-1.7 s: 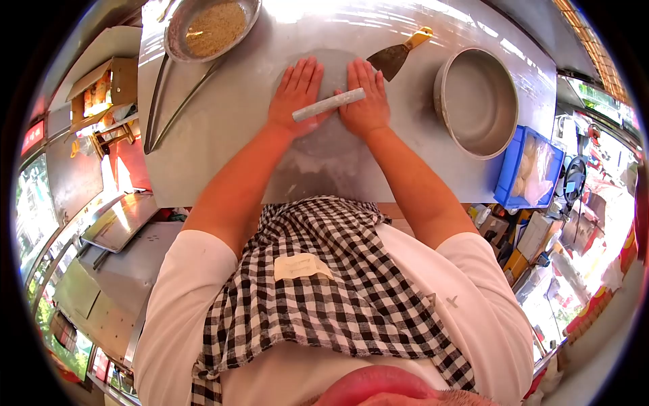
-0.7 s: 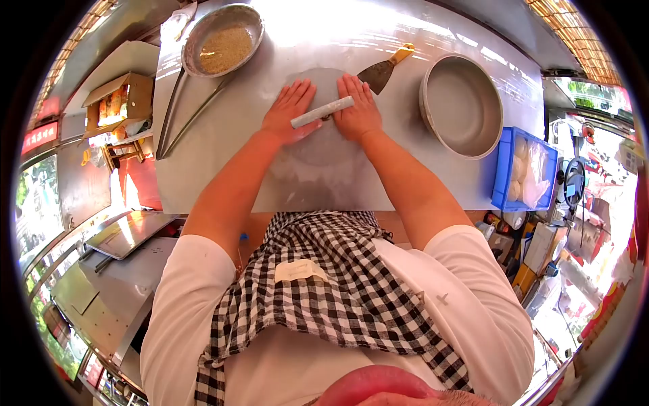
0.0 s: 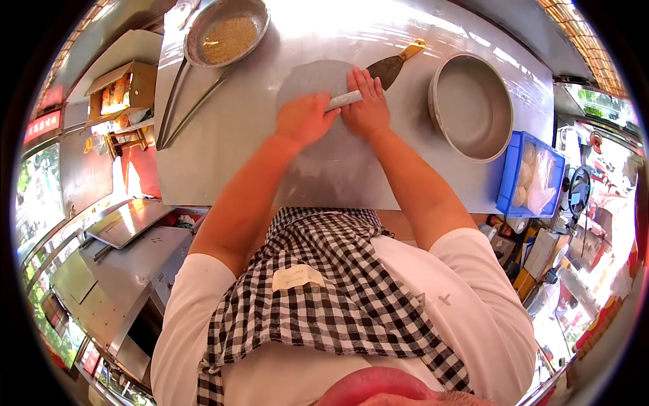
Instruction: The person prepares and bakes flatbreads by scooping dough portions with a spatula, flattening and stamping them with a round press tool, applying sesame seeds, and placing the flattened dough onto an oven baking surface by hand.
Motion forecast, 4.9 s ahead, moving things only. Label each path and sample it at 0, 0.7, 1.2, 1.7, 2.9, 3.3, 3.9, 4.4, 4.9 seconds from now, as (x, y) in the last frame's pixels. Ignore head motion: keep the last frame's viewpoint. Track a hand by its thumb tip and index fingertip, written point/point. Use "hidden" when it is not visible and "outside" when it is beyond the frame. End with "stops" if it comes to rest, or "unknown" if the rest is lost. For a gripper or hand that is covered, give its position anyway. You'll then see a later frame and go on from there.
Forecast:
round metal press with handle: (324, 110) (309, 99) (221, 153) stops
raw sesame flatbread: hidden (332, 112) (332, 112) (332, 112) (330, 112) (328, 112) (328, 112) (323, 112) (294, 143)
left hand: (338, 109)/(328, 103) (296, 100)/(283, 102) (211, 157)/(203, 159) (313, 135)/(305, 103) (306, 140)/(295, 104) (305, 157)/(301, 122) (299, 134)/(289, 107) (300, 112)/(298, 104) (287, 142)/(294, 131)
right hand: (343, 97)/(352, 71) (395, 107)/(401, 94) (369, 105)/(379, 96) (363, 106)/(376, 98) (362, 102)/(376, 95) (363, 106)/(371, 106) (354, 108)/(363, 108) (341, 99)/(351, 106) (285, 186)/(298, 179)

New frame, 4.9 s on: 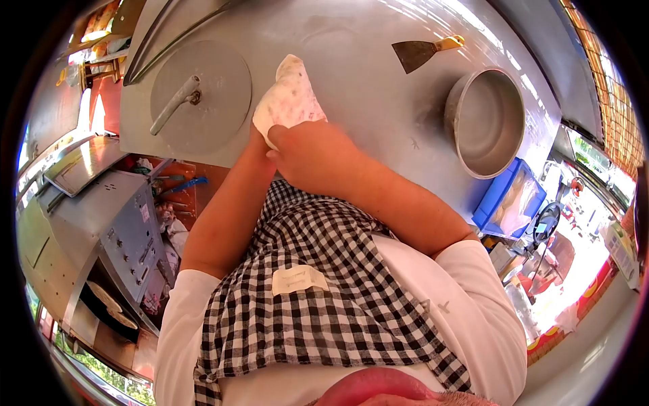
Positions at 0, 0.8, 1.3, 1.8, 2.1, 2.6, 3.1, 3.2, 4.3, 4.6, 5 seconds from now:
raw sesame flatbread: (289, 104) (184, 242) (147, 341) (138, 375) (130, 373) (125, 378) (123, 377) (122, 375) (120, 379) (121, 381) (119, 385)
left hand: (277, 98)/(287, 88) (215, 185)/(202, 170) (141, 307)/(134, 302) (129, 348)/(122, 348) (121, 351)/(116, 353) (114, 358)/(114, 357) (113, 356)/(112, 355) (114, 352)/(111, 350) (113, 350)/(109, 350) stops
right hand: (273, 158)/(289, 150) (236, 273)/(222, 263) (186, 320)/(180, 314) (148, 309)/(143, 303) (134, 313)/(131, 308) (133, 334)/(131, 328) (125, 344)/(123, 341) stops

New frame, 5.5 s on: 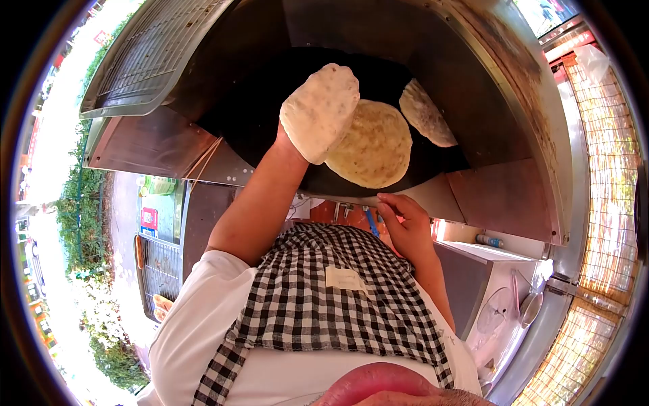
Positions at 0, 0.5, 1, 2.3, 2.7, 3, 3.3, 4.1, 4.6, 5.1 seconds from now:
raw sesame flatbread: (319, 112) (315, 107) (272, 122) (328, 163) stops
left hand: (340, 107)/(347, 95) (316, 95)/(315, 86) (286, 120)/(289, 106) (273, 160)/(252, 128) (274, 150)/(255, 116) (294, 138)/(274, 104) (311, 133)/(299, 97) (352, 158)/(356, 124) (298, 175)/(286, 130) (310, 168)/(308, 130)
right hand: (381, 207)/(381, 196) (387, 210)/(386, 199) (387, 211)/(387, 201) (367, 210)/(367, 201) (362, 210)/(362, 201) (357, 210)/(356, 200) (360, 213)/(361, 203) (362, 218)/(362, 207) (357, 214)/(356, 204) (354, 222)/(354, 211)

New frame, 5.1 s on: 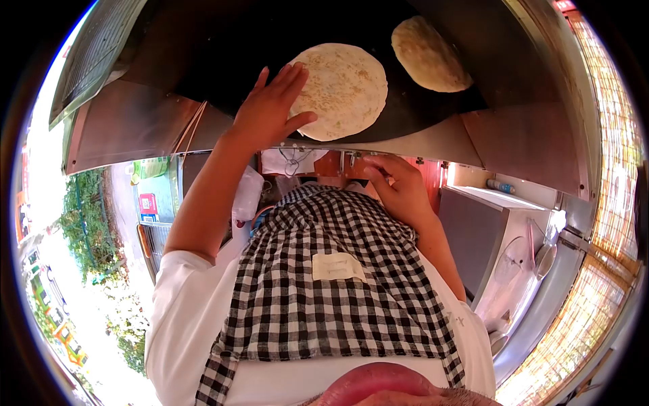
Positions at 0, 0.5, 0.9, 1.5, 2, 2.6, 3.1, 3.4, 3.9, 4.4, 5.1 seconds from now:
left hand: (311, 115)/(304, 72) (340, 169)/(347, 126) (352, 169)/(359, 123) (331, 160)/(326, 110) (348, 104)/(342, 62) unknown
right hand: (370, 171)/(368, 158) (370, 158)/(375, 134) (366, 155)/(377, 123) (374, 154)/(390, 124) (381, 151)/(399, 121) (393, 146)/(412, 120) (425, 142)/(442, 124) (436, 141)/(447, 124) (440, 141)/(447, 125) (426, 139)/(428, 125) (399, 156)/(401, 142)

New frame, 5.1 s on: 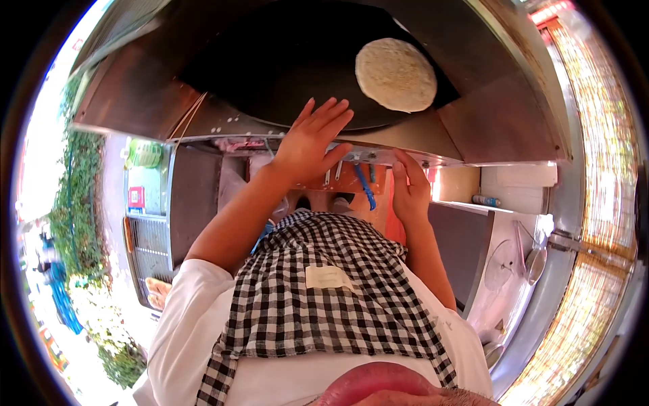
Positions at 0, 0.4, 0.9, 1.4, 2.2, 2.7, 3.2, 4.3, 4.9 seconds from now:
left hand: (346, 146)/(350, 112) (301, 179)/(294, 155) (316, 210)/(307, 190) (331, 225)/(324, 206) (335, 258)/(335, 240) (406, 257)/(412, 243) (444, 283)/(448, 273) (502, 308)/(506, 300) (499, 306)/(504, 300)
right hand: (396, 165)/(397, 152) (389, 160)/(386, 149) (394, 178)/(390, 166) (409, 195)/(408, 184) (410, 254)/(413, 243) (464, 296)/(465, 289) (474, 326)/(473, 321) (461, 376)/(459, 373) (455, 377)/(453, 374)

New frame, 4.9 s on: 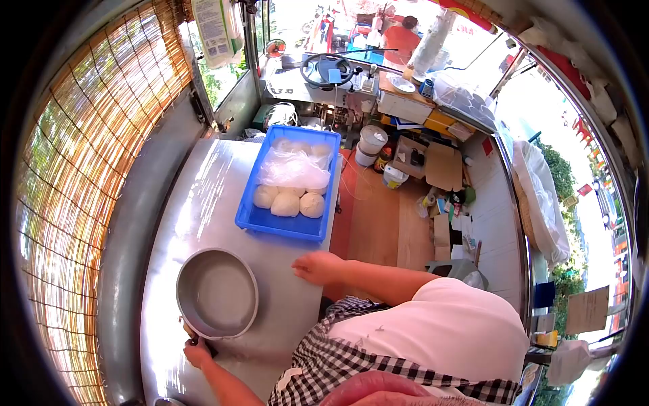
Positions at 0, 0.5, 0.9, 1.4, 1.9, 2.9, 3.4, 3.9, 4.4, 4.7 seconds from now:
wooden-handled metal spatula: (197, 340) (177, 355) (238, 298) (237, 283) (242, 274) (285, 188) (313, 168) (299, 165) (292, 173) (293, 183)
left hand: (201, 338)/(192, 340) (181, 355)/(175, 355) (241, 308)/(234, 303) (233, 303)/(223, 304) (226, 295)/(228, 296) (240, 239)/(238, 241) (303, 208)/(295, 205) (309, 202)/(297, 201) (326, 194)/(301, 191) (327, 201)/(304, 194)
right hand: (298, 274)/(295, 268) (284, 281)/(282, 274) (238, 291)/(237, 287) (238, 279)/(240, 273) (247, 271)/(250, 269) (295, 180)/(292, 181) (320, 170)/(314, 172) (302, 167)/(296, 168) (296, 175)/(289, 175) (298, 183)/(291, 186)

